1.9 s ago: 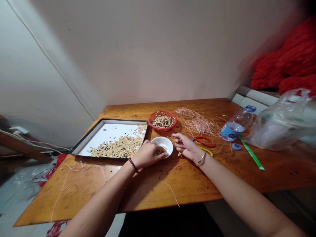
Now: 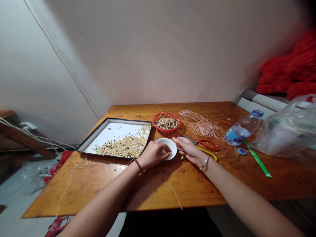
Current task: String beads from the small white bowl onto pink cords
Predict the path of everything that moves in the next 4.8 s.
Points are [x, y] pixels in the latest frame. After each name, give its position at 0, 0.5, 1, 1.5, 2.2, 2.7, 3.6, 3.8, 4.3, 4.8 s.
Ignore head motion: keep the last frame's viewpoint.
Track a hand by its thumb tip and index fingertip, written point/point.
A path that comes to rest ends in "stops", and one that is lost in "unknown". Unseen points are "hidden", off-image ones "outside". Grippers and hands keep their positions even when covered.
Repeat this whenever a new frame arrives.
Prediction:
pink cord strung with beads: [183, 157] [181, 153] [180, 144] [179, 145] [177, 146] [181, 144] [179, 144] [180, 144] [175, 144] [176, 140]
left hand: [171, 153]/[170, 153] [169, 143]/[169, 143] [170, 144]/[170, 145] [171, 145]/[170, 147] [171, 147]/[171, 148] [169, 145]/[167, 142] [169, 143]/[167, 141] [169, 143]/[168, 141] [170, 145]/[168, 141] [169, 143]/[165, 138]
right hand: [173, 138]/[178, 143] [170, 141]/[177, 145] [170, 142]/[177, 145] [172, 144]/[175, 146] [169, 147]/[172, 146] [173, 144]/[177, 144] [172, 144]/[177, 145] [172, 144]/[176, 145] [171, 144]/[171, 144] [174, 138]/[173, 139]

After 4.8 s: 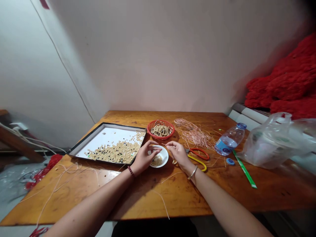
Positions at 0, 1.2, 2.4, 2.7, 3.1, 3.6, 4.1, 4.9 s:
pink cord strung with beads: [168, 147] [167, 154] [172, 163] [172, 163] [173, 164] [173, 164] [172, 163] [169, 152]
left hand: [160, 150]/[158, 145] [162, 152]/[159, 151] [159, 163]/[156, 164] [159, 164]/[157, 163] [164, 165]/[158, 163] [159, 164]/[157, 165] [158, 158]/[158, 158] [160, 147]/[154, 144]
right hand: [166, 146]/[166, 146] [161, 156]/[161, 152] [164, 148]/[164, 151] [163, 148]/[163, 151] [163, 149]/[165, 151] [162, 149]/[164, 152] stops

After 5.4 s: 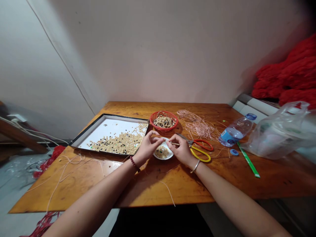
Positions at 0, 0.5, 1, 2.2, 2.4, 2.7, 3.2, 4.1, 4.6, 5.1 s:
pink cord strung with beads: [175, 144] [174, 145] [172, 142] [164, 137] [163, 136] [164, 136] [166, 141] [169, 138] [171, 138] [172, 136]
left hand: [165, 139]/[159, 136] [166, 140]/[162, 139] [168, 143]/[166, 145] [159, 135]/[158, 137] [157, 133]/[156, 136] [158, 133]/[156, 136] [166, 142]/[165, 144] stops
right hand: [167, 144]/[169, 144] [169, 143]/[169, 142] [171, 140]/[174, 142] [169, 137]/[169, 146] [171, 135]/[168, 144] [169, 137]/[170, 145] [166, 140]/[168, 148] [172, 134]/[171, 134] [177, 131]/[176, 132] [178, 132]/[178, 135]

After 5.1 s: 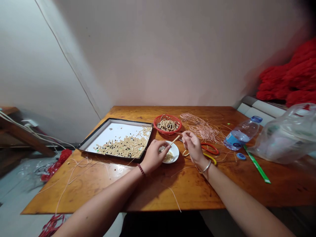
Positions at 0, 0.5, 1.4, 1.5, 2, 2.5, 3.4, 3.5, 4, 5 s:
left hand: [170, 147]/[170, 147] [173, 148]/[173, 149] [168, 147]/[169, 147] [168, 147]/[169, 147] [168, 148]/[168, 148] [167, 148]/[168, 148] [168, 147]/[167, 148] [167, 147]/[168, 148] [167, 147]/[168, 147] [164, 138]/[164, 139]
right hand: [182, 135]/[182, 138] [175, 147]/[177, 147] [180, 135]/[177, 137] [179, 135]/[176, 137] [179, 135]/[176, 138] [181, 134]/[178, 137] [179, 136]/[177, 139] [179, 137]/[177, 139] [178, 137]/[175, 140] [177, 137]/[179, 139]

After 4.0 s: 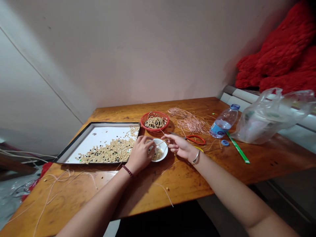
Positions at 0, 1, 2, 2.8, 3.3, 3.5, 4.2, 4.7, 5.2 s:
pink cord strung with beads: [161, 142] [158, 138] [153, 139] [152, 138] [152, 137] [159, 136] [160, 136] [164, 138] [165, 144]
left hand: [155, 147]/[156, 146] [150, 139]/[151, 140] [147, 137]/[144, 139] [143, 137]/[141, 137] [139, 135]/[138, 137] [148, 137]/[147, 140] [154, 145]/[156, 143] [156, 146]/[157, 144] [156, 148]/[158, 148]
right hand: [165, 135]/[163, 139] [164, 135]/[166, 137] [161, 138]/[158, 143] [160, 140]/[161, 144] [163, 138]/[163, 142] [168, 131]/[168, 136] [169, 133]/[169, 139] [171, 129]/[168, 135] [171, 129]/[163, 138]

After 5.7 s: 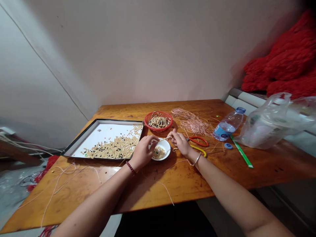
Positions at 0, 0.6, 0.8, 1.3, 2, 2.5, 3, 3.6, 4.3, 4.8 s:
pink cord strung with beads: [164, 139] [163, 137] [162, 137] [159, 130] [161, 132] [159, 132] [151, 129] [151, 130] [163, 142] [162, 139]
left hand: [156, 143]/[159, 142] [153, 141]/[155, 140] [153, 140]/[155, 140] [149, 136]/[151, 135] [152, 138]/[154, 138] [155, 138]/[155, 137] [150, 132]/[151, 134] unknown
right hand: [174, 129]/[168, 141] [170, 136]/[170, 139] [171, 136]/[171, 139] [176, 133]/[174, 137] [171, 135]/[168, 138] [167, 137]/[166, 135] [167, 141]/[166, 139] [166, 143]/[168, 144] [163, 142]/[164, 140] [162, 141]/[164, 140]

